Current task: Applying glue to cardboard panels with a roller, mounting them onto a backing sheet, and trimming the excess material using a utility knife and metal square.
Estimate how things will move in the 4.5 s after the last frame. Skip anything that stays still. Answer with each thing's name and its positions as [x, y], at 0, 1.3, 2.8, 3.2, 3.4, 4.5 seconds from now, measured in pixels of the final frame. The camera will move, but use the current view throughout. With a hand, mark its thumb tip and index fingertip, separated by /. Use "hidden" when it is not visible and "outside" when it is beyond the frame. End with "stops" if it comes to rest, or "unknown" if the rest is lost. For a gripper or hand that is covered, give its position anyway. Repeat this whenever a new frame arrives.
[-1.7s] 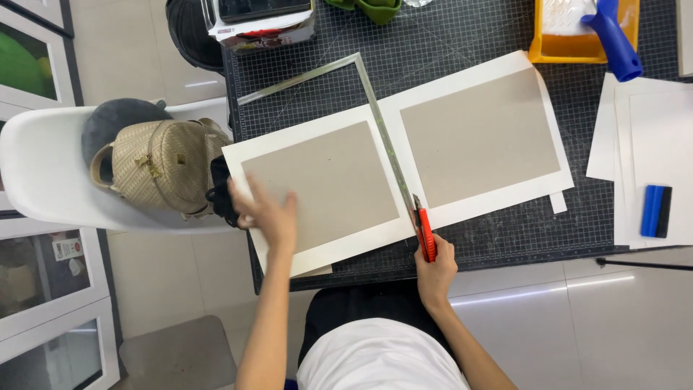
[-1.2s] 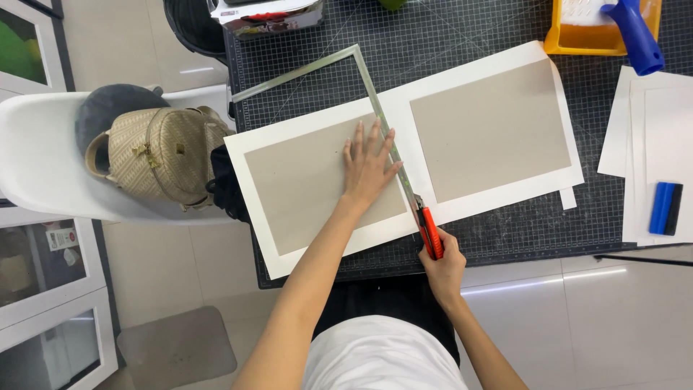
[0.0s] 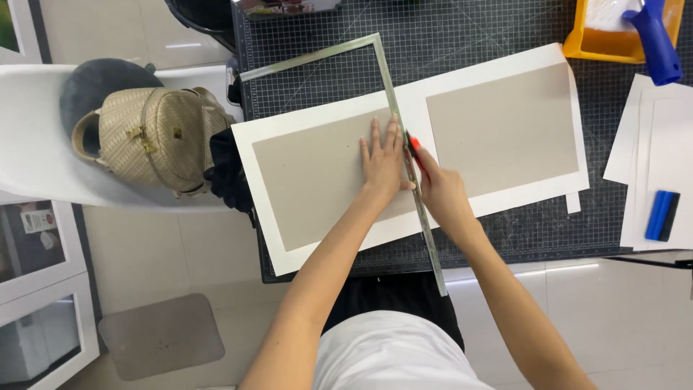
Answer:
red utility knife: [416, 152] [528, 205] [445, 251] [459, 242] [450, 158] [430, 189]
L-shaped metal square: [396, 117] [401, 129] [394, 114] [386, 110] [382, 111] [380, 108]
grey cardboard panel on white backing: [331, 178] [329, 193] [345, 167] stops
left hand: [413, 190]/[398, 130] [331, 119]/[329, 118] [403, 147]/[402, 120] [412, 149]/[396, 116] [410, 161]/[383, 112] [406, 172]/[381, 114]
right hand: [421, 170]/[412, 146] [524, 220]/[529, 212] [445, 271]/[448, 252] [455, 251]/[465, 246] [440, 175]/[452, 163] [439, 205]/[429, 184]

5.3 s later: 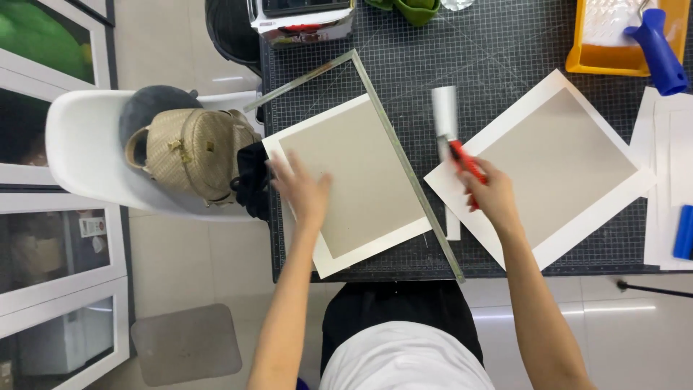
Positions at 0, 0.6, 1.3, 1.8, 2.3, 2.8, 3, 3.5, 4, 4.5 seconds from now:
red utility knife: [466, 165] [449, 230] [479, 244] [468, 247] [463, 246] [451, 245] [444, 246] [425, 153] [403, 128] [443, 262]
L-shaped metal square: [389, 127] [388, 125] [408, 121] [393, 131] [390, 129] [397, 125] stops
grey cardboard panel on white backing: [353, 181] [342, 184] [359, 221] [325, 204] [338, 188] stops
left hand: [326, 177]/[288, 150] [275, 160]/[262, 155] [320, 289]/[314, 281] [303, 278]/[301, 271] [312, 257]/[285, 254] [421, 164]/[411, 136] [420, 167]/[405, 134] [408, 185]/[396, 136] stops
right hand: [464, 175]/[468, 159] [444, 260]/[454, 249] [451, 265]/[460, 253] [444, 268]/[450, 255] [436, 261]/[450, 255] [433, 266]/[445, 259] [432, 264]/[445, 256] [422, 166]/[429, 142] [406, 144]/[401, 122] [450, 282]/[442, 253]

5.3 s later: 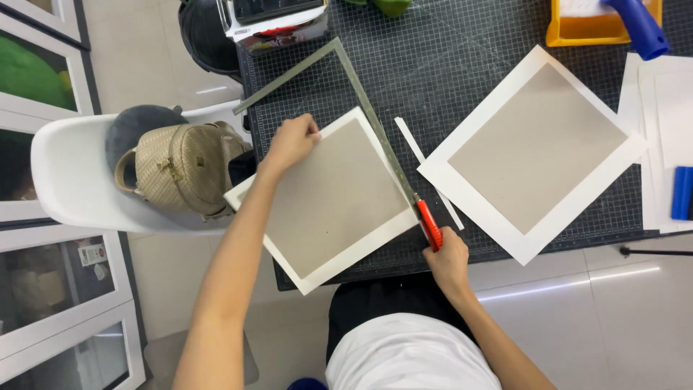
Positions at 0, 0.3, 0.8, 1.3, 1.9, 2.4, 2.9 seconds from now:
red utility knife: [428, 223] [461, 208] [447, 218] [432, 229] [442, 204] [385, 108] [408, 173]
L-shaped metal square: [370, 112] [384, 116] [379, 119] [384, 113] stops
grey cardboard panel on white backing: [325, 197] [318, 182] [344, 178] stops
left hand: [318, 137]/[316, 135] [253, 151]/[248, 149] [312, 171]/[291, 148] [409, 158]/[394, 127] [406, 166]/[388, 123] [401, 178]/[387, 125] [402, 181]/[384, 123]
right hand: [433, 252]/[438, 241] [430, 240]/[445, 227] [426, 238]/[436, 227] [425, 247]/[431, 236] [433, 216]/[438, 209] [388, 124]/[382, 100] [415, 195]/[407, 170]

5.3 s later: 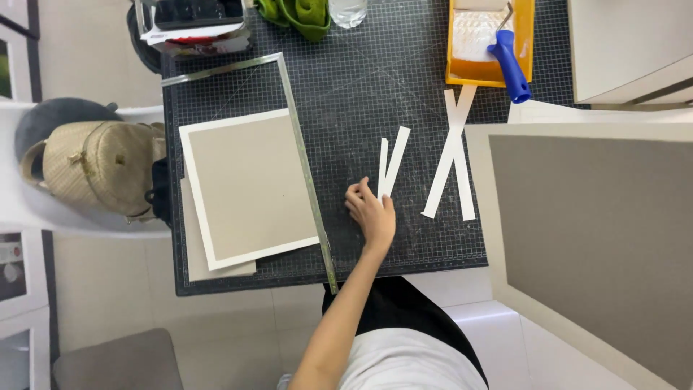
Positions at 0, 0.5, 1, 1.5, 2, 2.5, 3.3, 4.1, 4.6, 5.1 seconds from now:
red utility knife: hidden hidden hidden [459, 174] [459, 170] [464, 192] [420, 152] [427, 239] [434, 218] [385, 111]
L-shaped metal square: [298, 132] [298, 132] [298, 132] [298, 132] [298, 132] [297, 137] [294, 134] [379, 130] stops
grey cardboard panel on white backing: [251, 186] [251, 186] [251, 186] [208, 188] [200, 204] stops
grey cardboard panel on white backing: hidden hidden hidden [383, 187] [377, 181] [383, 193] [351, 181] [336, 178] stops
thin white paper strip: [382, 179] [434, 177] [470, 195] stops
white paper strip: [394, 168] [445, 168] [474, 181] stops
left hand: [388, 199]/[370, 182] [454, 200]/[434, 177] [266, 209]/[237, 207] [156, 227]/[150, 229] [293, 194]/[285, 179] [310, 187]/[299, 173] [316, 183]/[310, 180] [396, 162]/[386, 131] [396, 167]/[384, 139] [391, 181]/[378, 138]

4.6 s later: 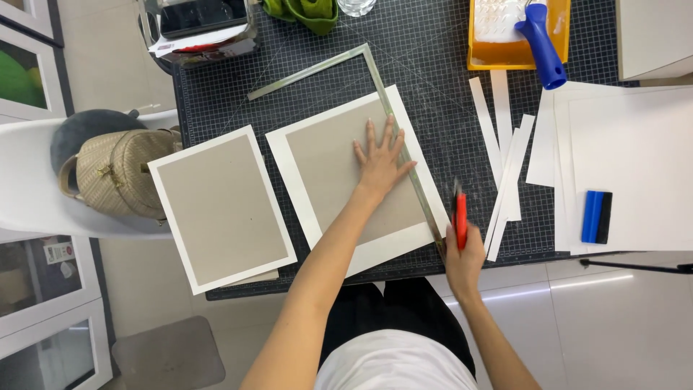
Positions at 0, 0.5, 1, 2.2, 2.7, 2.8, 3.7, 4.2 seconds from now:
red utility knife: [460, 217] [404, 104] [431, 163] [401, 124] [434, 222] [439, 239] [475, 191] [429, 155]
left hand: [417, 162]/[403, 132] [413, 177]/[397, 131] [413, 174]/[394, 128] [410, 178]/[397, 129] [410, 177]/[394, 129] [409, 177]/[394, 130] [321, 190]/[295, 169] [303, 182]/[285, 178]
right hand: [446, 226]/[452, 222] [406, 118]/[407, 96] [423, 170]/[427, 165] [408, 142]/[399, 118] [441, 237]/[432, 213] [447, 256]/[438, 232] [469, 204]/[471, 183] [421, 179]/[437, 166]

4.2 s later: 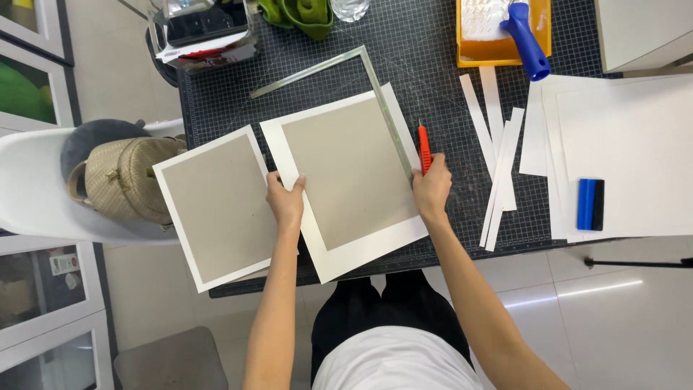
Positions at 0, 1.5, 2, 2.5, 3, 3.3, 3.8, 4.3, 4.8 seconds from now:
red utility knife: [423, 149] [465, 230] [464, 232] [473, 232] [401, 124] [405, 132] [456, 255] [502, 173] [443, 215]
L-shaped metal square: [390, 121] [388, 114] [387, 113] [390, 111] [389, 111] [390, 110] [388, 107] [389, 109] [349, 130]
grey cardboard panel on white backing: [350, 173] [319, 202] [344, 186] [344, 186] [344, 186] [344, 186] [344, 186] [344, 187] [319, 214]
left hand: [302, 178]/[285, 175] [322, 262]/[319, 259] [393, 206]/[390, 194] [422, 173]/[402, 136] [414, 189]/[400, 137] [414, 189]/[399, 136] [413, 187]/[399, 137] [331, 133]/[322, 123] [293, 154]/[289, 156]
right hand: [416, 173]/[432, 160] [454, 255]/[458, 241] [441, 250]/[457, 241] [450, 240]/[462, 238] [403, 140]/[399, 116] [406, 146]/[401, 124] [458, 265]/[446, 238] [484, 189]/[496, 168] [436, 245]/[449, 235]

